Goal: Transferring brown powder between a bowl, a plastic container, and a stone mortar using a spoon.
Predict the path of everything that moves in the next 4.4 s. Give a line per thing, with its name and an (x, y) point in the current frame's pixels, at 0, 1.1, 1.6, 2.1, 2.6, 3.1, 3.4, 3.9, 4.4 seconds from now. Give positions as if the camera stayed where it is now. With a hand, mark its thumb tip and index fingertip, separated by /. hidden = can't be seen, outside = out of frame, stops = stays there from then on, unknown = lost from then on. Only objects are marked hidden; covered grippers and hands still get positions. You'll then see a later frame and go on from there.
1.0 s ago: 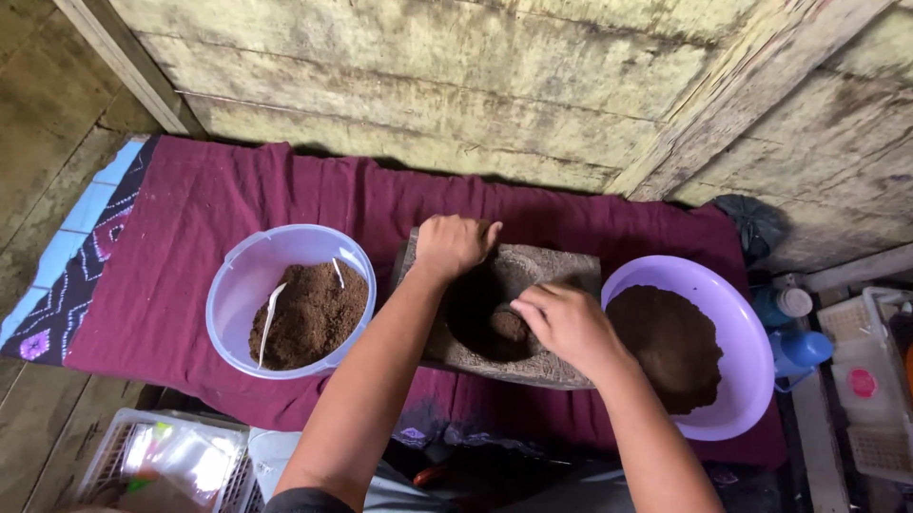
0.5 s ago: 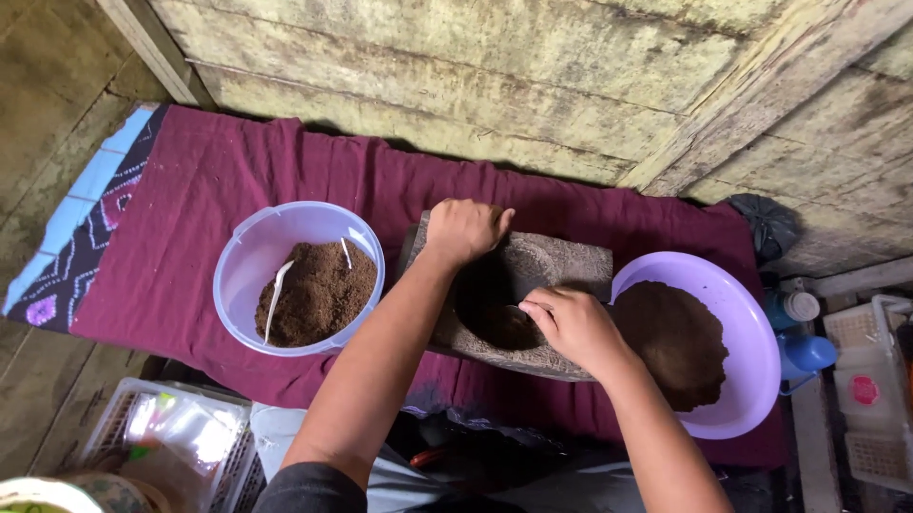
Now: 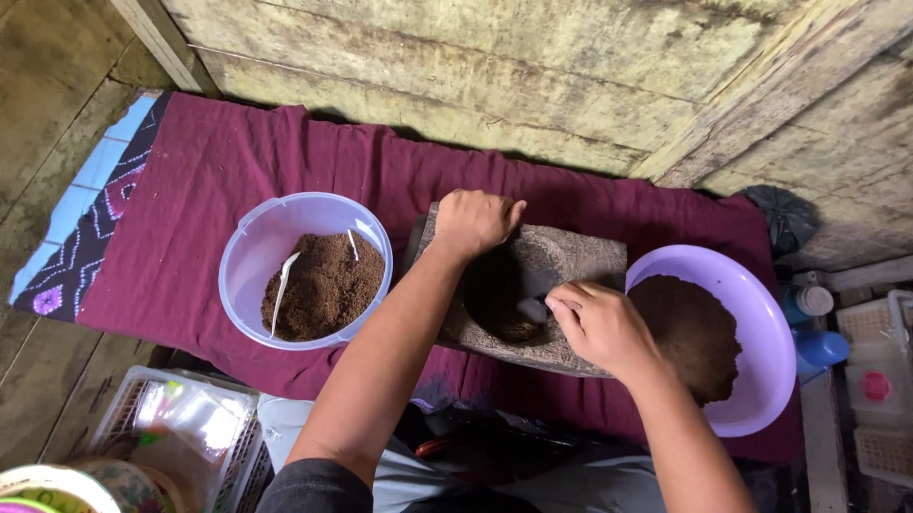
metal spoon: (538, 308) (527, 299) (553, 268) (530, 298) (529, 278) (534, 298) (537, 310) (535, 253) (524, 287)
right hand: (555, 303)/(549, 308) (546, 303)/(534, 306) (557, 275)/(544, 274) (539, 288)/(535, 295) (541, 286)/(527, 285) (541, 277)/(536, 288) (559, 317)/(550, 317) (551, 266)/(537, 257) (543, 295)/(532, 289)

